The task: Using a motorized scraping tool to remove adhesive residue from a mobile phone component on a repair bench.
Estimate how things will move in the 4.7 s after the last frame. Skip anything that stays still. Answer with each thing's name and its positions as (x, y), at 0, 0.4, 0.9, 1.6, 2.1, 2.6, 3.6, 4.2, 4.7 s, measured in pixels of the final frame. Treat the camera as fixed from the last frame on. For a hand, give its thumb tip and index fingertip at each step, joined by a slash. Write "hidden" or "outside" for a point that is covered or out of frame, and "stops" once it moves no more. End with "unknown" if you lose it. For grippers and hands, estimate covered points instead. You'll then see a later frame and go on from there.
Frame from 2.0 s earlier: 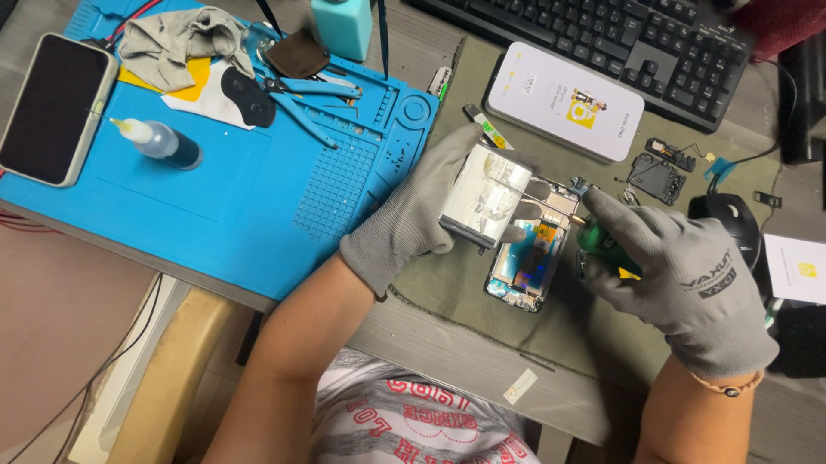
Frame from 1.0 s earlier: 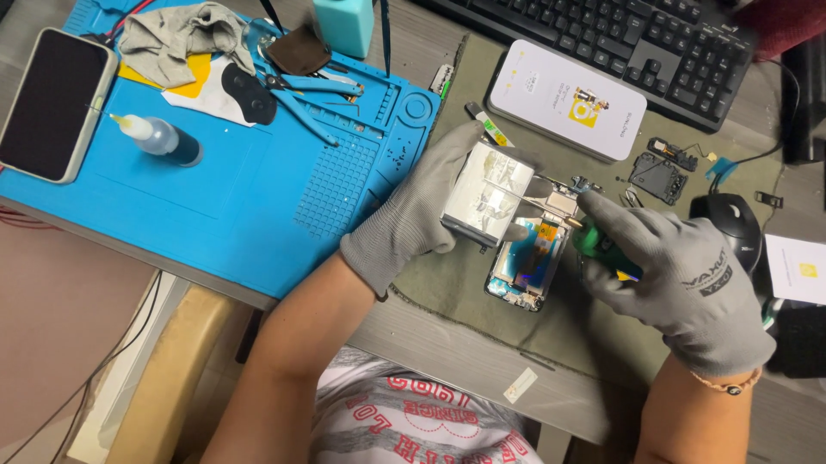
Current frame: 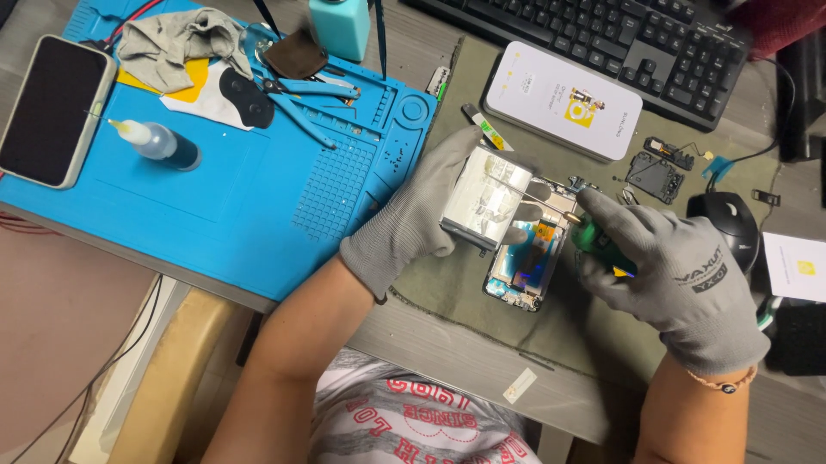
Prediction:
green motorized scraping tool: (603, 245) (602, 245) (599, 244) (585, 248) (585, 248) (587, 247) (590, 243) (592, 243) (597, 242)
left hand: (478, 243)/(512, 148) (453, 231)/(504, 150) (480, 119)/(536, 152) (484, 117)/(542, 157) (491, 131)/(537, 166) (512, 191)/(516, 165) (487, 126)/(540, 167) (485, 119)/(537, 159) (488, 123)/(532, 145)
right hand: (583, 254)/(587, 188) (582, 251)/(586, 187) (582, 251)/(585, 185) (575, 257)/(563, 191) (577, 253)/(570, 191) (575, 253)/(572, 191) (575, 248)/(576, 188) (575, 247)/(578, 185) (593, 252)/(573, 192)

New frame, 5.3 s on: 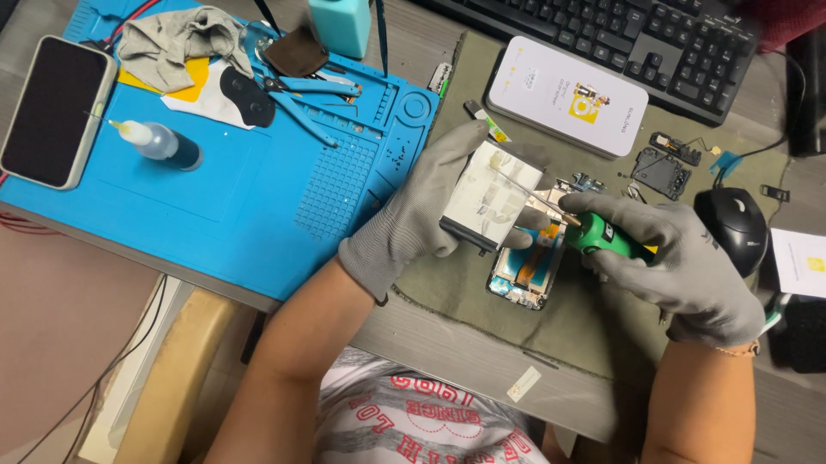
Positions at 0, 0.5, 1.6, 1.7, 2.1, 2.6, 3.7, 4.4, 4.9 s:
silver phone battery: (492, 197) (492, 200) (487, 199) (488, 198) (490, 199) (480, 181) stops
green motorized scraping tool: (613, 245) (620, 265) (627, 263) (628, 262) (626, 259) (623, 259) (602, 243) stops
left hand: (489, 123)/(544, 154) (490, 124)/(555, 159) (493, 125)/(551, 166) (492, 127)/(549, 167) (496, 128)/(549, 166) (484, 109)/(542, 147) (485, 113)/(540, 158) (483, 125)/(524, 128) (479, 107)/(535, 150)
right hand: (594, 252)/(571, 206) (617, 254)/(567, 239) (609, 252)/(571, 219) (608, 249)/(571, 219) (601, 240)/(570, 228) (628, 236)/(561, 215) (589, 254)/(561, 206) (587, 259)/(569, 199) (587, 253)/(563, 196)

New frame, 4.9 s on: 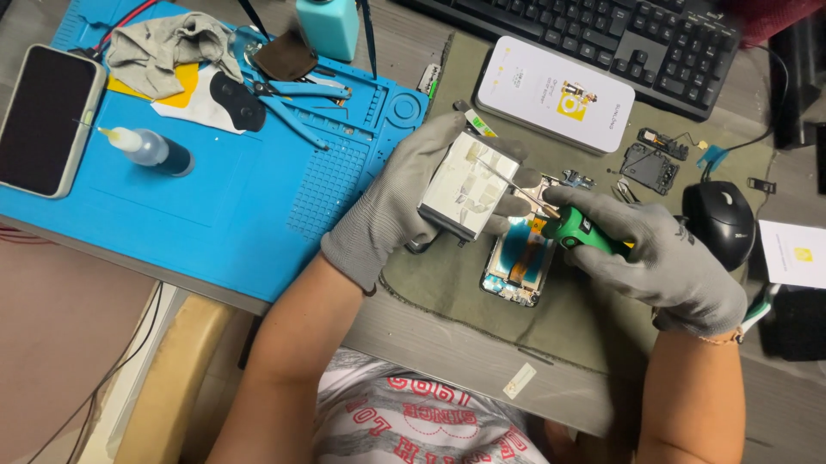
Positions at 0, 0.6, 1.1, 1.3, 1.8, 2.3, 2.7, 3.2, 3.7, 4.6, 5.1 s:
silver phone battery: (470, 186) (464, 183) (465, 184) (465, 185) (463, 180) (462, 180) (464, 182) (463, 183) (455, 173) (438, 151) (437, 151)
green motorized scraping tool: (589, 236) (596, 257) (582, 254) (578, 255) (568, 247) (572, 237) (575, 239) (585, 245) (599, 229) (546, 241) (545, 237)
left hand: (467, 109)/(523, 150) (460, 107)/(521, 151) (462, 116)/(515, 138) (460, 111)/(520, 129) (460, 114)/(517, 149) (465, 105)/(519, 151) (461, 106)/(520, 151) (465, 107)/(523, 157) (451, 102)/(513, 138) (417, 78)/(492, 108) (418, 84)/(488, 108)
right hand: (577, 251)/(552, 195) (582, 243)/(540, 214) (568, 251)/(529, 209) (563, 247)/(526, 210) (553, 244)/(529, 199) (558, 244)/(536, 197) (560, 246)/(538, 201) (565, 236)/(531, 200) (563, 217)/(520, 185) (561, 264)/(516, 175) (582, 241)/(507, 179)

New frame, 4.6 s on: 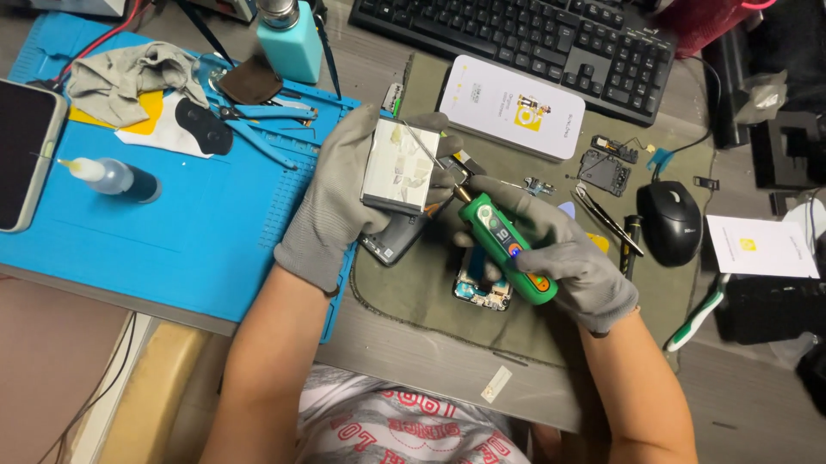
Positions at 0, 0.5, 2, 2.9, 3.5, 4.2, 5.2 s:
silver phone battery: (400, 166) (400, 166) (398, 168) (410, 176) (415, 183) (425, 190) (430, 191)
green motorized scraping tool: (505, 245) (504, 242) (498, 248) (506, 258) (523, 260) (537, 254) (576, 235)
left hand: (375, 99)/(448, 124) (377, 104)/(446, 124) (371, 106)/(444, 125) (388, 112)/(459, 135) (402, 112)/(471, 142) (413, 241)/(463, 141) (422, 132)/(483, 149)
right hand: (518, 266)/(474, 185) (536, 244)/(468, 189) (525, 248)/(467, 191) (503, 250)/(471, 199) (511, 242)/(480, 203) (527, 231)/(501, 196) (592, 203)/(573, 164)

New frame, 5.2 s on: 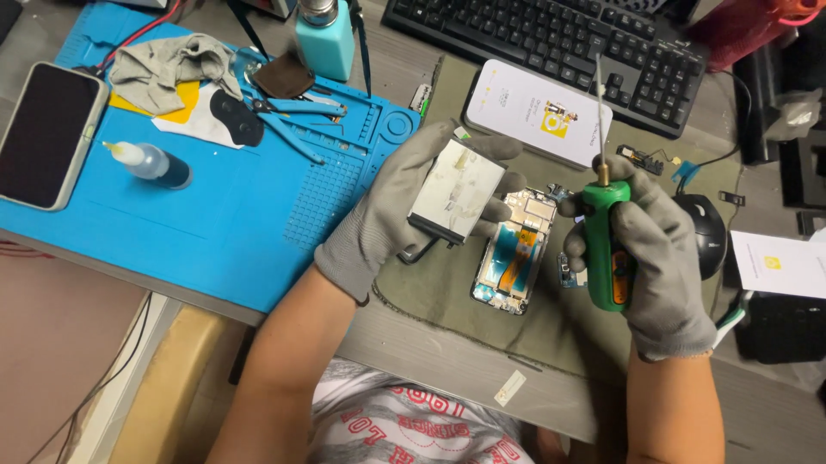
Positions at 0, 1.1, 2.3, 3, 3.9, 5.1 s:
silver phone battery: (457, 191) (324, 209) (332, 217) (306, 212) (305, 219) (318, 209)
green motorized scraping tool: (604, 241) (566, 262) outside (436, 40) outside outside
left hand: (454, 132)/(512, 151) (306, 162)/(342, 165) (323, 206)/(325, 166) (289, 206)/(283, 164) (286, 215)/(284, 169) (302, 199)/(292, 147)
right hand: (623, 209)/(604, 170) (561, 233)/(550, 187) outside (423, 43)/outside outside (372, 186)/(365, 130)

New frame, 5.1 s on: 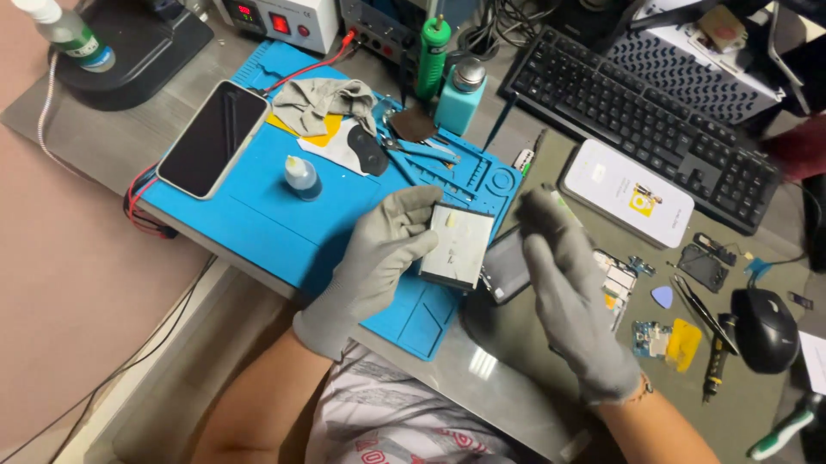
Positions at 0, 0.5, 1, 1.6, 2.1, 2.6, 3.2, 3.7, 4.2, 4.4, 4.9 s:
silver phone battery: (457, 246) (631, 253) (429, 255) (388, 256) hidden hidden (374, 250) (388, 252) (592, 257) (595, 259) (581, 258)
left hand: (447, 235)/(445, 191) (587, 195)/(631, 207) (388, 200)/(468, 208) (350, 212)/(418, 225) unknown
right hand: (535, 239)/(533, 192) (635, 281)/(616, 315) (534, 205)/(513, 199) (273, 20)/(268, 11) outside (253, 4)/outside outside/(312, 9) (364, 44)/(390, 79) (636, 250)/(637, 226) (613, 251)/(622, 236) (590, 246)/(596, 253)

